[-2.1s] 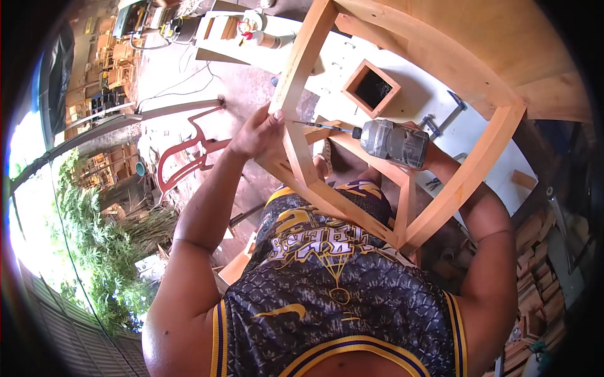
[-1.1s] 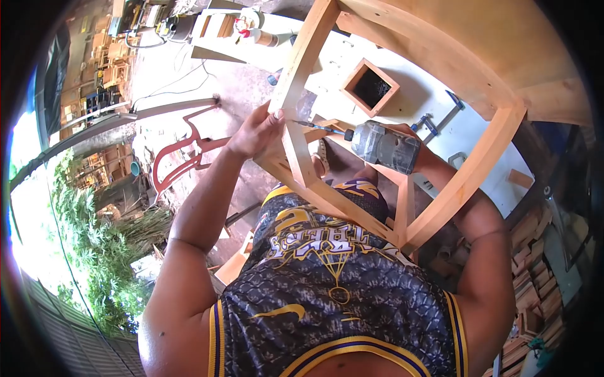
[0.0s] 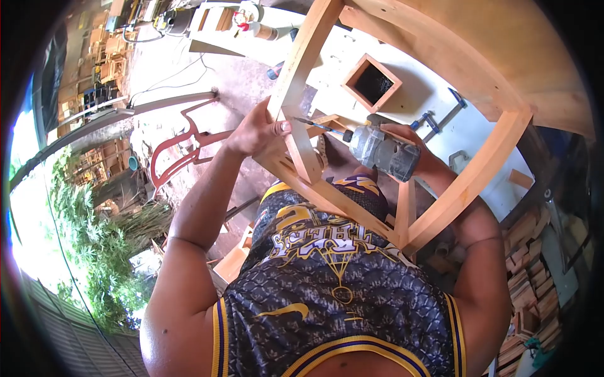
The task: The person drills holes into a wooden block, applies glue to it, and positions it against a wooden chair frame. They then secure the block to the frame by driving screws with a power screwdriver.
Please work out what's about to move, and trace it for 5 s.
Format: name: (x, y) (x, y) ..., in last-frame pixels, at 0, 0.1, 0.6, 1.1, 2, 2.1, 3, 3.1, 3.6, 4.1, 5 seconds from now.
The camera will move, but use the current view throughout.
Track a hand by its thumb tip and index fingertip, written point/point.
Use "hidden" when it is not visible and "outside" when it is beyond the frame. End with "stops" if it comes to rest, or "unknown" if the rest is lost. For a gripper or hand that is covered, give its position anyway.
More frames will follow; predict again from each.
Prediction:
gray and yellow cordless impact driver: (384, 151) (384, 150) (385, 150) (381, 154) (379, 152) (380, 150) (428, 127) (438, 129) (462, 133) (426, 101) (429, 122)
left hand: (291, 128)/(295, 102) (291, 126)/(293, 99) (290, 127)/(296, 99) (291, 128)/(297, 101) (290, 128)/(296, 103) (290, 128)/(297, 102) (259, 146)/(243, 144) (280, 167)/(287, 172) (356, 159)/(366, 147) (310, 157)/(319, 148) (350, 111)/(337, 112)
right hand: (376, 170)/(376, 133) (376, 170)/(376, 134) (375, 171)/(374, 134) (377, 156)/(373, 137) (373, 160)/(367, 134) (374, 159)/(369, 132) (409, 136)/(411, 120) (420, 136)/(422, 121) (441, 131)/(446, 118) (409, 107)/(417, 91) (400, 148)/(408, 133)

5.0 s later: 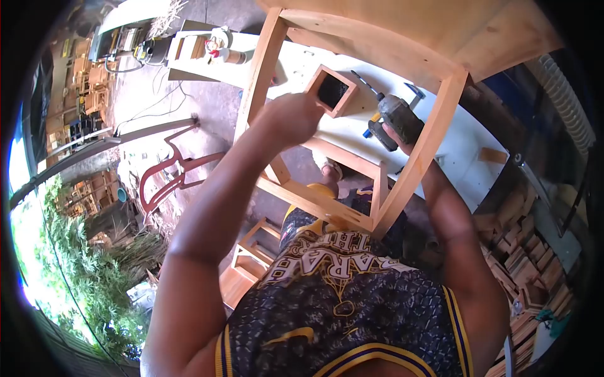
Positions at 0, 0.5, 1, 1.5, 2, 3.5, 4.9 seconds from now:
gray and yellow cordless impact driver: (398, 119) (403, 148) (438, 156) (453, 155) (468, 140) (447, 148) (405, 130)
left hand: (316, 115)/(306, 118) (335, 88)/(338, 91) (347, 94)/(342, 90) (301, 114)/(299, 112) (252, 220)/(252, 214) (259, 230)/(254, 229) (275, 172)/(273, 162)
right hand: (373, 148)/(379, 133) (411, 152)/(402, 142) (423, 154)/(430, 138) (437, 156)/(444, 135) (454, 145)/(455, 131) (436, 150)/(440, 138) (400, 155)/(395, 142)

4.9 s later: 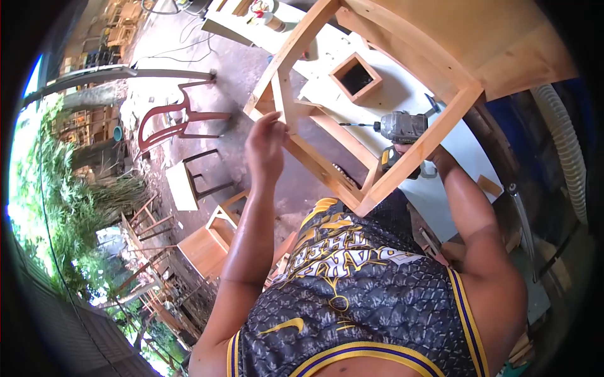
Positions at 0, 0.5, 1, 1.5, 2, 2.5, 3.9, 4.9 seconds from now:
gray and yellow cordless impact driver: (403, 129) (389, 97) (388, 94) (379, 91) (374, 92) (372, 96) (384, 121) (385, 123)
black screw: hidden (311, 97) (311, 102) (305, 111) hidden hidden (294, 136) (293, 136)
left hand: (279, 124)/(280, 116) (300, 106)/(305, 104) (299, 106)/(306, 103) (304, 116)/(304, 107) (307, 120)/(306, 113) (302, 121)/(302, 115) (273, 134)/(285, 133) (270, 130)/(290, 133)
right hand: (394, 149)/(391, 137) (383, 119)/(376, 105) (383, 116)/(374, 91) (380, 113)/(368, 87) (377, 113)/(369, 100) (378, 122)/(367, 103) (383, 137)/(371, 116) (379, 140)/(366, 122)

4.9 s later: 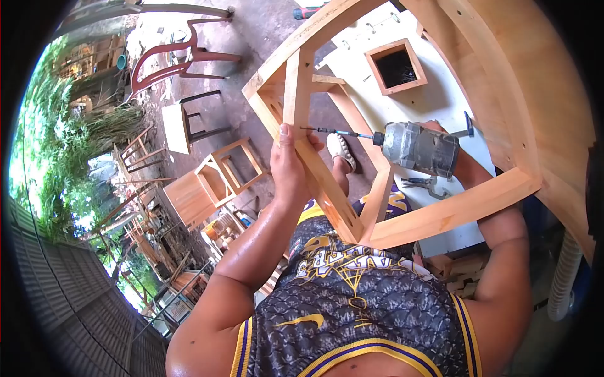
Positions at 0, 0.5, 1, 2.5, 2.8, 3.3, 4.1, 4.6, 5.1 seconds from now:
gray and yellow cordless impact driver: (420, 149) (427, 166) (429, 163) (421, 143) (425, 148) (422, 147) (413, 154) (414, 154) (439, 127)
black screw: (308, 128) (302, 141) (302, 142) (303, 140) (301, 146) (301, 145) (300, 146) (300, 146) (306, 143)
left hand: (281, 126)/(306, 128) (274, 138)/(304, 141) (274, 141)/(305, 145) (279, 141)/(301, 137) (274, 147)/(305, 144) (274, 147)/(305, 144) (272, 147)/(299, 141) (276, 146)/(303, 141) (242, 142)/(235, 114)
right hand: (406, 165)/(400, 139) (405, 173)/(402, 156) (408, 166)/(401, 149) (403, 153)/(387, 137) (405, 159)/(389, 144) (404, 160)/(386, 142) (400, 166)/(390, 142) (402, 162)/(390, 139) (406, 143)/(397, 130)

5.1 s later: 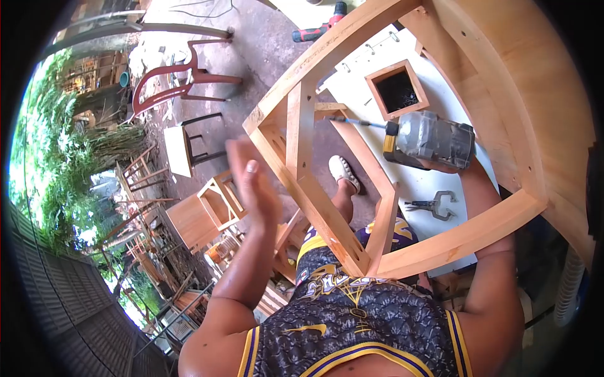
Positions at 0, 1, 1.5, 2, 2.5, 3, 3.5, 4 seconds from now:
gray and yellow cordless impact driver: (431, 140) (384, 166) (383, 169) (386, 169) (384, 172) (383, 175) (388, 173) (390, 171)
left hand: (252, 163)/(243, 137) (308, 76)/(314, 71) (309, 77)/(316, 73) (310, 75)/(317, 69) (310, 71)/(316, 73) (317, 81)/(325, 79) stops
right hand: (401, 159)/(393, 146) (370, 172)/(373, 146) (367, 176)/(371, 151) (370, 174)/(373, 152) (366, 175)/(370, 160) (374, 175)/(380, 155) (379, 171)/(384, 150) (379, 174)/(386, 150)

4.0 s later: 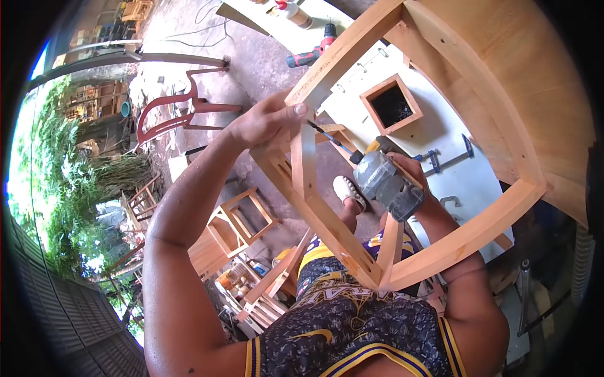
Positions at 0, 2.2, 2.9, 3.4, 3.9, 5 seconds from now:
gray and yellow cordless impact driver: (388, 185) hidden hidden hidden (444, 179) (464, 285)
left hand: (307, 106)/(314, 103) (294, 189)/(309, 181) (296, 189)/(313, 182) (300, 194)/(284, 164) (311, 211)/(308, 195) (292, 112)/(302, 104)

